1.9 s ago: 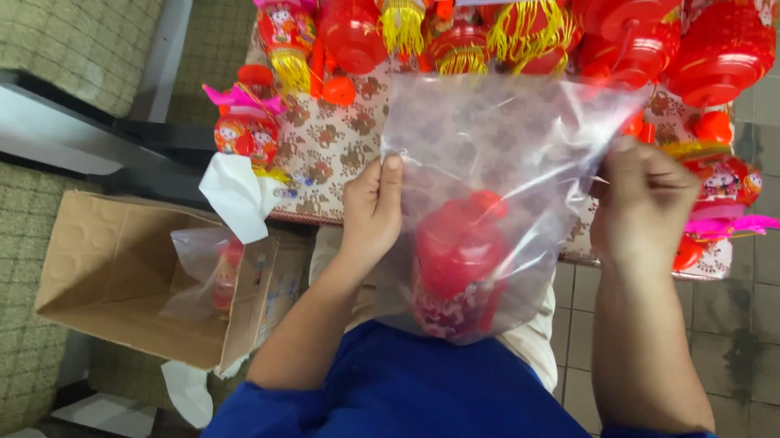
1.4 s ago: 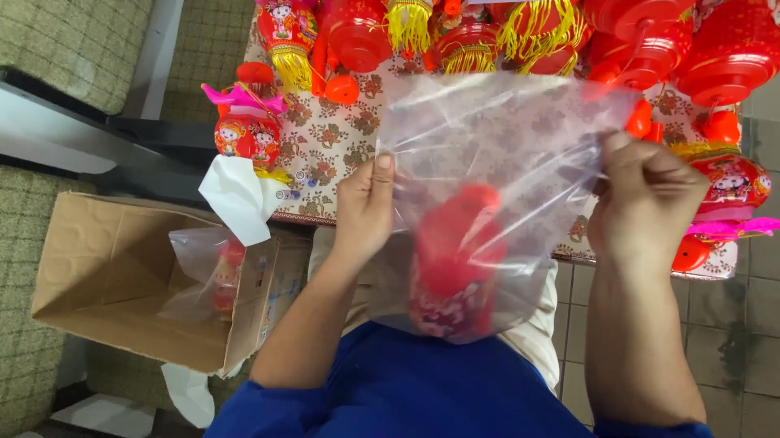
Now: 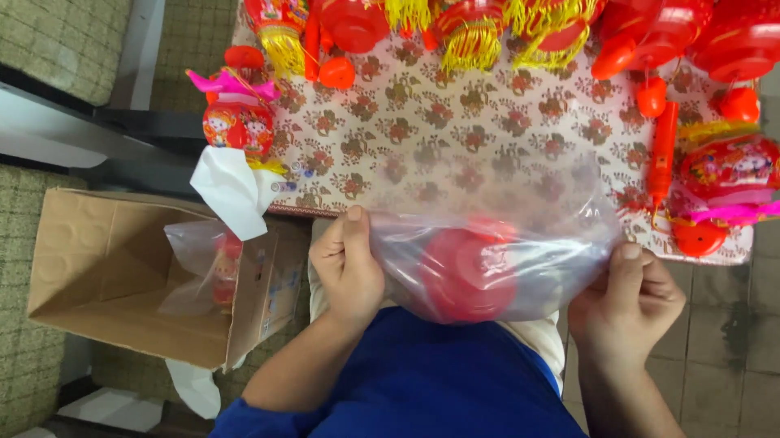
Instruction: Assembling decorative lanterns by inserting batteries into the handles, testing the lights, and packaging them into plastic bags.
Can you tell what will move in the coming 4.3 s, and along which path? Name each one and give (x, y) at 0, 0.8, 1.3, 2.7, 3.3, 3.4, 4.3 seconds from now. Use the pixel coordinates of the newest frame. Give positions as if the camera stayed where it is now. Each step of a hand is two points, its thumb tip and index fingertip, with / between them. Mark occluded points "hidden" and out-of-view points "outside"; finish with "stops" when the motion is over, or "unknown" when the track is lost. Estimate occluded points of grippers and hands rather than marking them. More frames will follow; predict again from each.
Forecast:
red lantern in clear plastic bag: (481, 255) (475, 283) (483, 321) outside outside outside (165, 298)
small lantern in clear plastic bag: (217, 269) (217, 269) (217, 269) hidden (194, 289) (199, 286) (257, 300)
left hand: (354, 211)/(375, 243) (378, 277)/(404, 280) (397, 301)/(397, 325) outside outside outside (167, 251)/(177, 242)
right hand: (631, 250)/(616, 293) (573, 294)/(570, 335) (589, 310)/(572, 336) (156, 300)/(134, 267) (172, 278)/(147, 229) (192, 282)/(161, 230) (256, 256)/(262, 255)

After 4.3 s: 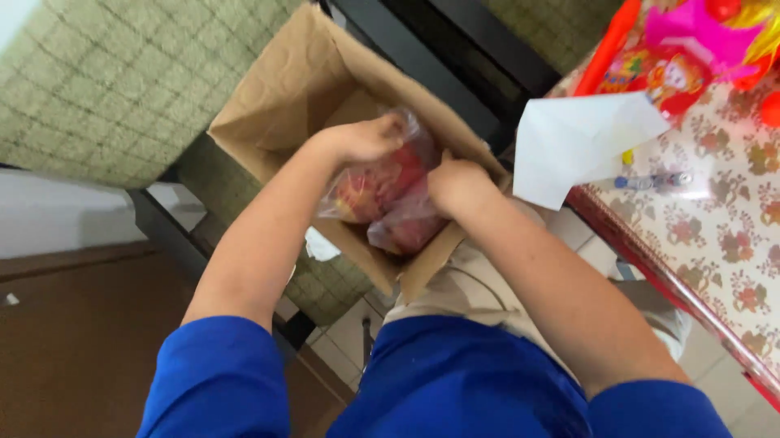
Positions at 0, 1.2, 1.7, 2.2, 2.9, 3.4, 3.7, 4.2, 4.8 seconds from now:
small lantern in clear plastic bag: (408, 225) (446, 207) hidden hidden hidden hidden hidden hidden hidden
left hand: (403, 134)/(402, 127) (394, 144)/(374, 155) outside outside outside (772, 347)/(755, 318) (746, 354)/(723, 337) (683, 308)/(663, 318) (726, 314)/(702, 311)
right hand: (442, 187)/(446, 188) (737, 294)/(717, 279) outside unknown

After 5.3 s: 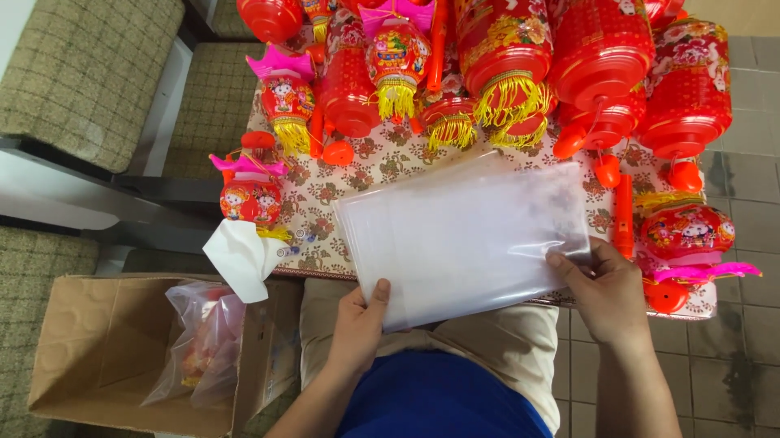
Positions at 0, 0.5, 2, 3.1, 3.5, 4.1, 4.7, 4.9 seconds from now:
stack of clear plastic bags: (445, 243) (435, 245) (411, 228) (258, 392) outside (201, 426) outside outside
single clear plastic bag: (524, 231) (559, 225) (510, 247) stops
left hand: (384, 282)/(401, 289) (386, 283)/(394, 281) (314, 293)/(312, 294) outside outside outside/(169, 432) outside outside
right hand: (553, 259)/(557, 250) (592, 244)/(585, 239) (555, 242)/(551, 221) (361, 295)/(369, 282) outside (233, 422)/(231, 419) outside (434, 356)/(420, 340)

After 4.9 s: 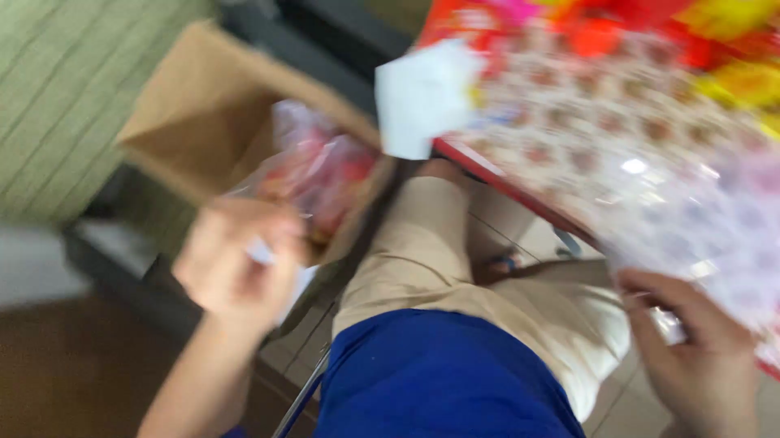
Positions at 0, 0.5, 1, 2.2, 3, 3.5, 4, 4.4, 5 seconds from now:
single clear plastic bag: (695, 231) (730, 228) (703, 209) (744, 215) outside stops
small red lantern with pink top: (475, 27) (475, 27) (475, 27) (475, 27) (475, 27) (487, 14) outside outside outside
left hand: (284, 228)/(291, 230) (656, 255)/(680, 256) (721, 273)/(731, 278) (641, 274)/(675, 224) (649, 217)/(666, 188) (533, 38)/outside (605, 0)/outside outside outside
right hand: (624, 301)/(620, 277) (653, 323)/(730, 261) outside outside (726, 232)/(761, 202) (714, 220)/(747, 186) (715, 211)/(749, 182) (732, 208)/(760, 178) (754, 191)/(779, 141)

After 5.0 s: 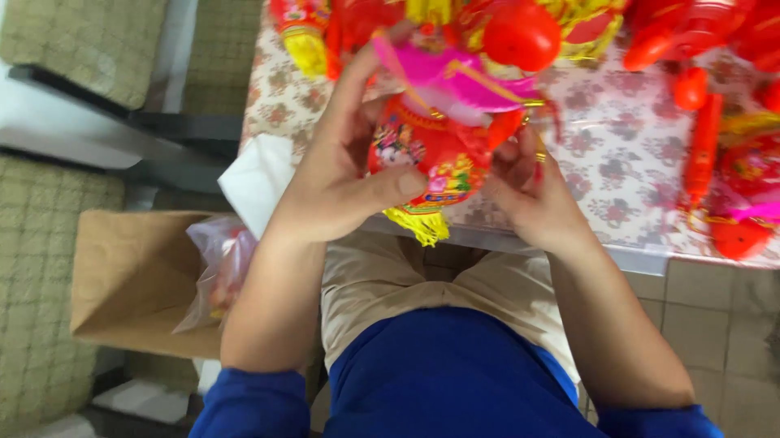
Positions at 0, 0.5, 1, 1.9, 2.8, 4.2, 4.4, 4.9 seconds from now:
small red lantern with pink top: (429, 148) (429, 138) (403, 115) stops
red tube lantern handle: (502, 128) (637, 168) (592, 195) (585, 177) (578, 167) (550, 181) (462, 205) (452, 205)
small red handle cap: hidden (614, 138) (584, 150) (533, 170) (526, 162) (518, 166) stops
blue and white battery: (321, 170) (321, 170) (321, 170) (321, 170) (321, 170) hidden hidden (438, 210)
left hand: (422, 178)/(398, 34) (436, 165)/(462, 99) (555, 194)/(565, 170) (523, 169)/(531, 163) (520, 163)/(527, 160) (341, 163)/(327, 138) (322, 167)/(318, 151) (438, 214)/(426, 199)
right hand: (476, 175)/(477, 125) (647, 180)/(629, 154) (604, 183)/(589, 207) (570, 184)/(575, 161) (573, 177)/(580, 161) (545, 191)/(544, 173) (460, 217)/(458, 192) (445, 210)/(443, 194)

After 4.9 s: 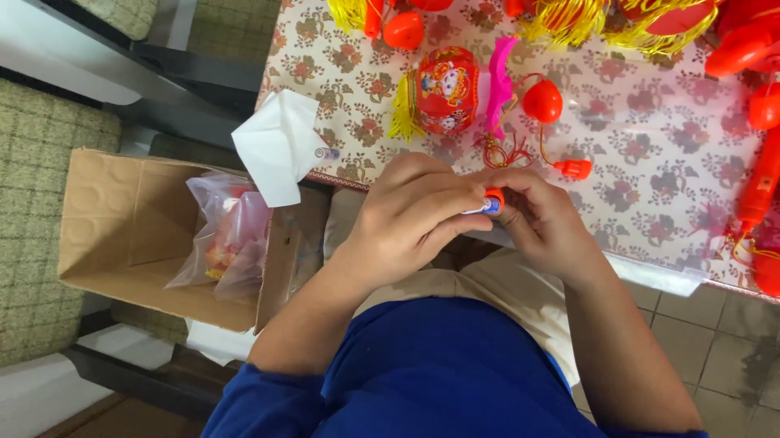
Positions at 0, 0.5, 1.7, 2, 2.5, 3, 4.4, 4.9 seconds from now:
red tube lantern handle: (495, 201) (496, 206) (501, 200) (507, 194) (657, 190) (629, 177) (617, 186) (618, 179)
blue and white battery: (327, 155) (327, 155) (489, 201) (497, 188) (648, 186) (591, 172) hidden hidden
left hand: (495, 214)/(487, 197) (496, 202)/(503, 190) (511, 210)/(495, 186) (516, 199)/(510, 172) (562, 180)/(596, 155) (582, 179)/(590, 155) (569, 180)/(571, 168) (569, 168)/(565, 170)
right hand: (486, 205)/(486, 186) (494, 203)/(488, 188) (495, 206)/(493, 184) (498, 206)/(499, 180) (645, 202)/(649, 184) (628, 185)/(626, 164) (606, 197)/(616, 171) (612, 197)/(617, 169)

